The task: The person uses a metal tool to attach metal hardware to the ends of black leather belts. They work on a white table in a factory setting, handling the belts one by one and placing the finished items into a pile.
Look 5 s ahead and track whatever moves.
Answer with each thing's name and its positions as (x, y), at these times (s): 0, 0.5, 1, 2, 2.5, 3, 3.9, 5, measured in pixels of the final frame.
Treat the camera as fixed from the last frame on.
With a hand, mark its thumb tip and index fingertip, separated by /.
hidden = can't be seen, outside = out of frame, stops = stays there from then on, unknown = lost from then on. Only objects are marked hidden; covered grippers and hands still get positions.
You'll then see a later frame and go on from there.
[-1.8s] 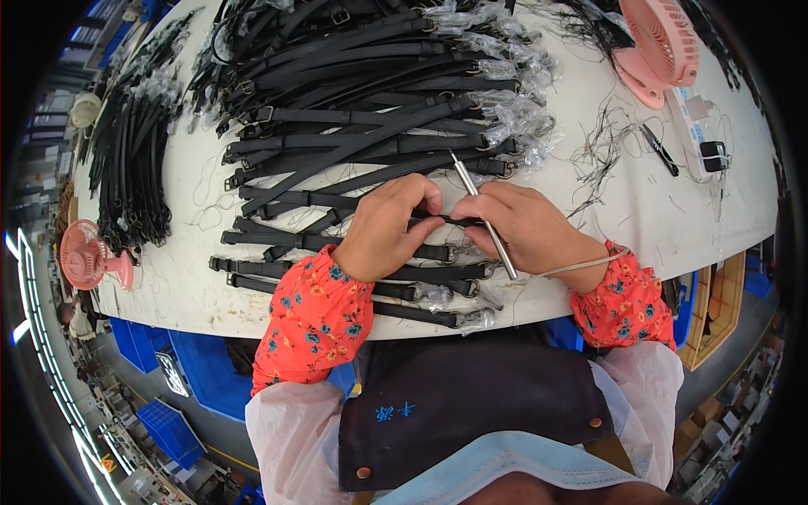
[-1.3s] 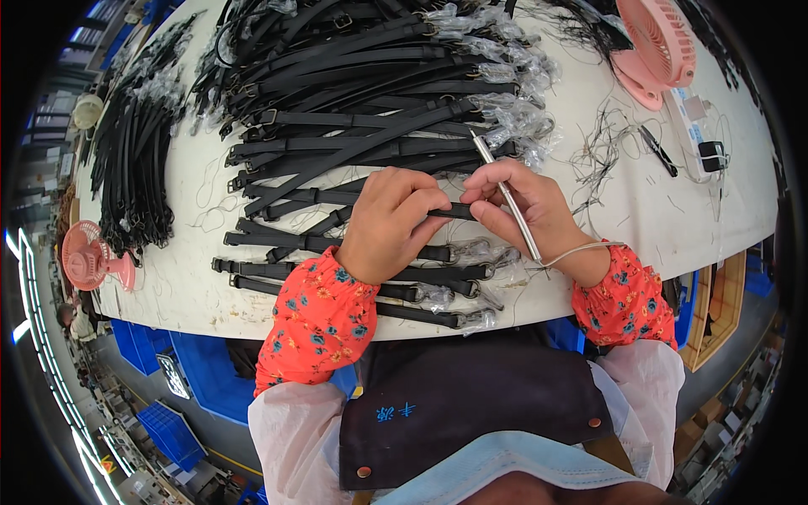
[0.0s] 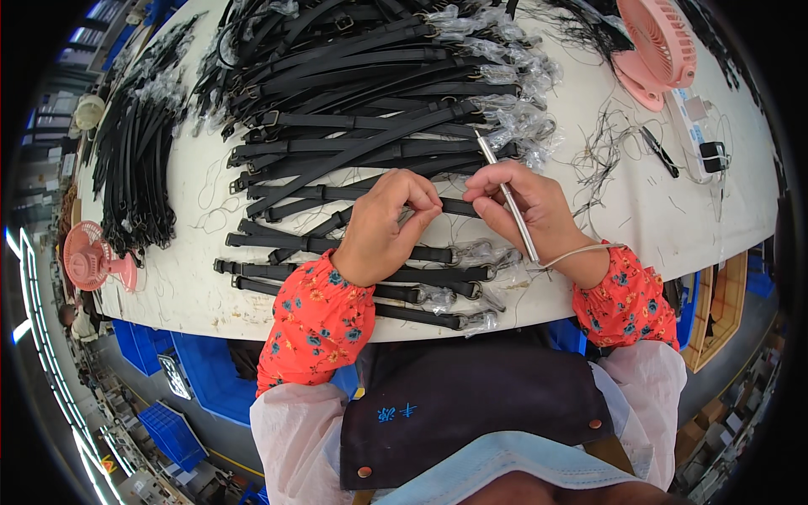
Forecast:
silver pen-shaped metal tool with cord: (508, 196) (499, 204) (506, 198) (527, 201) (521, 210) (518, 212) (531, 199) (511, 189)
black leather belt with metal clasp: (362, 193) (374, 205) (363, 201) (352, 205) (351, 204) (351, 204) (351, 209) (356, 204)
left hand: (432, 209)/(421, 206) (353, 153)/(347, 148) (437, 219)/(441, 202) (434, 219)/(437, 202) (433, 222)/(438, 205) (433, 222)/(439, 205) (433, 218)/(438, 210) (443, 214)/(443, 208)
right hand: (478, 205)/(471, 183) (477, 212)/(464, 193) (477, 202)/(470, 181) (493, 199)/(474, 179) (483, 216)/(469, 213) (480, 219)/(468, 216) (493, 195)/(475, 183) (483, 191)/(475, 220)

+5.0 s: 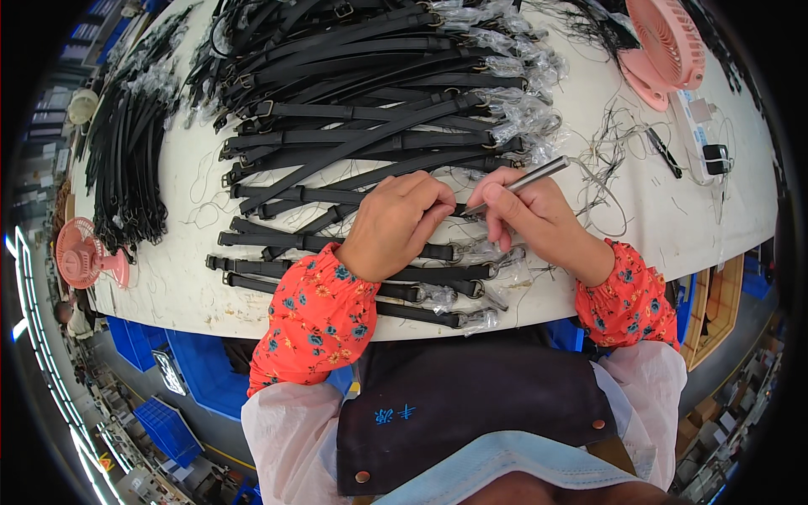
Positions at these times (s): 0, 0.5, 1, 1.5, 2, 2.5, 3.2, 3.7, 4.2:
silver pen-shaped metal tool with cord: (515, 186) (515, 185) (519, 181) (518, 180) (546, 183) (529, 156) (507, 195) (524, 185) (532, 176)
black leather belt with metal clasp: (353, 198) (354, 198) (356, 198) (357, 199) (352, 204) (349, 226) stops
black leather belt with metal clasp: (376, 175) (376, 175) (376, 175) (376, 175) (376, 175) (364, 182) (381, 193) (353, 204) (350, 207)
left hand: (444, 210)/(443, 203) (445, 211)/(444, 204) (440, 201)/(446, 192) (448, 202)/(447, 198) (443, 208)/(444, 199) (431, 197)/(441, 163) (373, 171)/(363, 174) (461, 221)/(460, 196) (449, 202)/(444, 199)
right hand: (487, 187)/(477, 216) (485, 186)/(477, 218) (491, 181)/(483, 218) (489, 180)/(476, 206) (507, 175)/(492, 170) (514, 174)/(510, 143) (494, 208)/(484, 184) (497, 194)/(486, 161) (505, 181)/(488, 201)

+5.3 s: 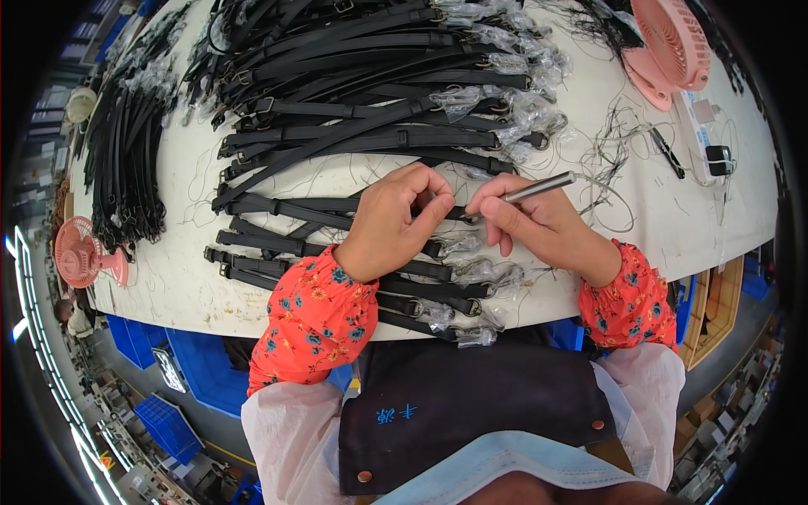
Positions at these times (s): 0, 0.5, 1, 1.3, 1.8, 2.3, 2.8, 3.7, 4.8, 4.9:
silver pen-shaped metal tool with cord: (524, 193) (524, 193) (526, 190) (526, 190) (537, 182) (541, 176) (529, 184) (523, 193) (509, 200) (509, 200)
left hand: (445, 201)/(440, 200) (440, 204)/(436, 204) (436, 218)/(431, 215) (438, 219)/(433, 218) (433, 221)/(438, 201) (441, 228)/(440, 218) (440, 216)/(440, 210) (437, 227)/(437, 225) (419, 213)/(423, 189) (439, 222)/(438, 200)
right hand: (485, 202)/(473, 214) (487, 201)/(474, 212) (490, 195)/(477, 206) (488, 197)/(476, 207) (502, 182)/(480, 187) (511, 171)/(485, 169) (503, 184)/(481, 203) (491, 196)/(474, 210) (481, 198)/(478, 180) (481, 199)/(478, 181)

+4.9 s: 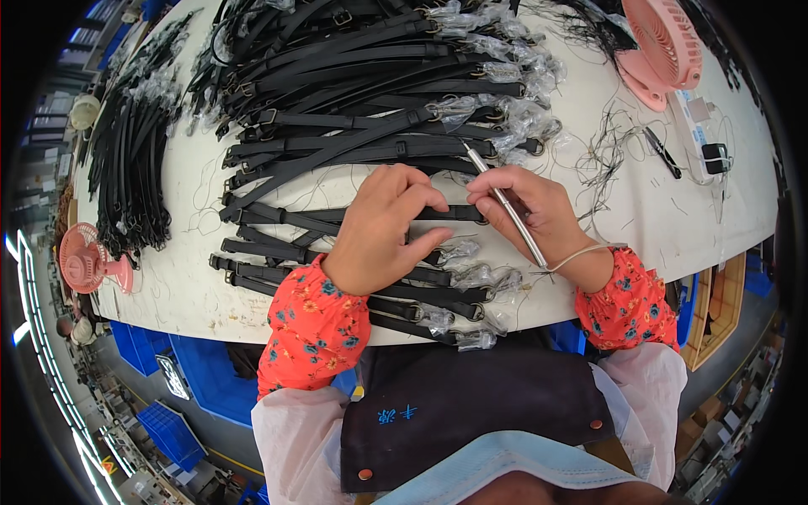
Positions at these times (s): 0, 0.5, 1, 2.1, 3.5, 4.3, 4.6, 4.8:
silver pen-shaped metal tool with cord: (506, 206) (494, 219) (486, 227) (516, 197) (513, 209) (513, 200) (520, 189) (517, 195)
left hand: (438, 228)/(436, 207) (435, 231)/(438, 224) (435, 236)/(435, 227) (440, 224)/(431, 213) (426, 208)/(417, 192) (431, 221)/(434, 193) (426, 216)/(427, 197) (423, 214)/(428, 202)
right hand: (478, 205)/(475, 188) (474, 220)/(464, 205) (478, 231)/(458, 213) (488, 200)/(474, 214) (480, 217)/(461, 217) (485, 204)/(478, 185) (492, 189)/(486, 170) (488, 192)/(485, 178)

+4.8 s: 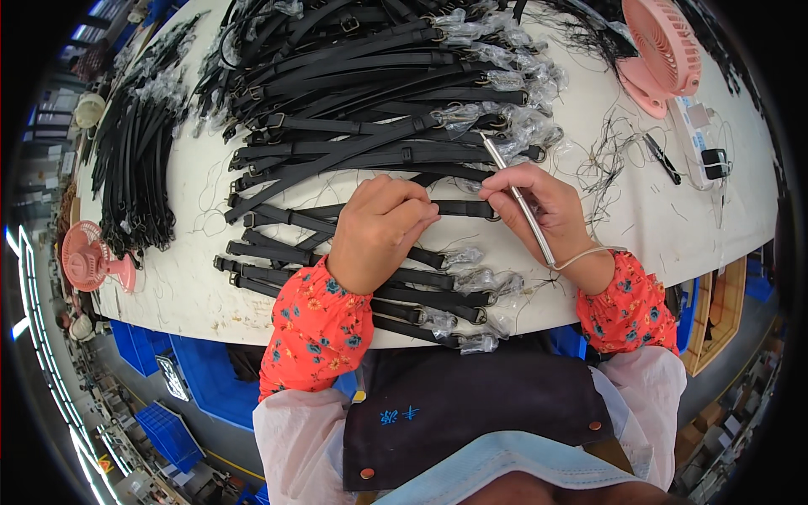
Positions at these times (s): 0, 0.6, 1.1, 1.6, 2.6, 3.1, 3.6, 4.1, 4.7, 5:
silver pen-shaped metal tool with cord: (520, 201) (516, 200) (509, 204) (505, 206) (502, 212) (523, 180) (520, 198) (498, 215) (502, 213) (504, 208)
black leather belt with metal clasp: (353, 210) (351, 215) (349, 215) (354, 215) (342, 219) (338, 249) (332, 241) stops
black leather belt with metal clasp: (371, 164) (371, 164) (371, 164) (371, 164) (371, 164) (371, 165) (363, 182) (357, 191) (369, 197) (366, 190)
left hand: (428, 219)/(433, 208) (434, 230)/(427, 216) (435, 224)/(427, 214) (439, 217)/(430, 213) (420, 228)/(428, 223) (428, 274)/(430, 267) (443, 217)/(453, 184) (436, 208)/(442, 187) (387, 212)/(398, 187) (459, 231)/(472, 197)
right hand: (492, 198)/(488, 184) (488, 200)/(485, 184) (484, 204)/(481, 189) (482, 204)/(477, 191) (482, 213)/(475, 200) (509, 186)/(501, 169) (500, 214)/(495, 198) (484, 235)/(479, 215) (493, 229)/(486, 212) (489, 222)/(483, 207)

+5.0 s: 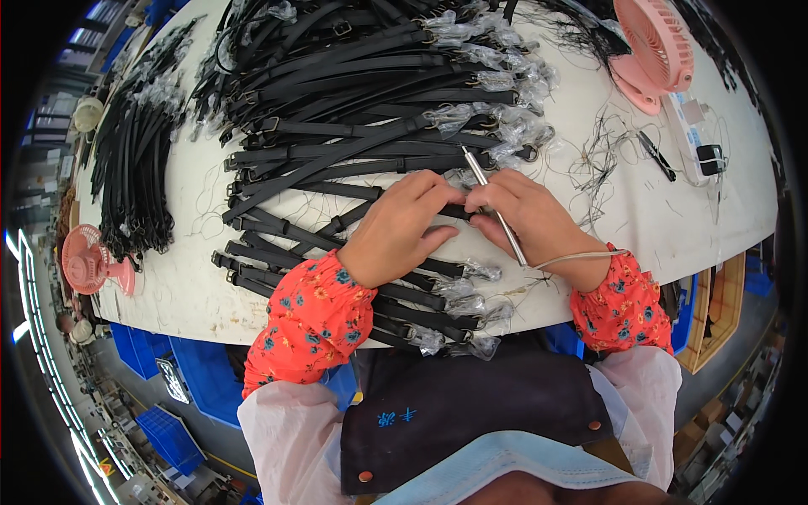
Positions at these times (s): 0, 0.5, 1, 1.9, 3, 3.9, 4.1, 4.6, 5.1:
silver pen-shaped metal tool with cord: (495, 207) (506, 202) (526, 175) (517, 185) (512, 190) (512, 190) (512, 190) (532, 174) (517, 183)
left hand: (451, 231)/(463, 197) (449, 212)/(451, 204) (439, 225)/(437, 219) (431, 243)/(432, 232) (428, 235)/(438, 227) unknown
right hand: (480, 221)/(474, 207) (480, 212)/(475, 194) (495, 178)/(481, 202) (481, 191)/(474, 215) (479, 199)/(471, 221) unknown

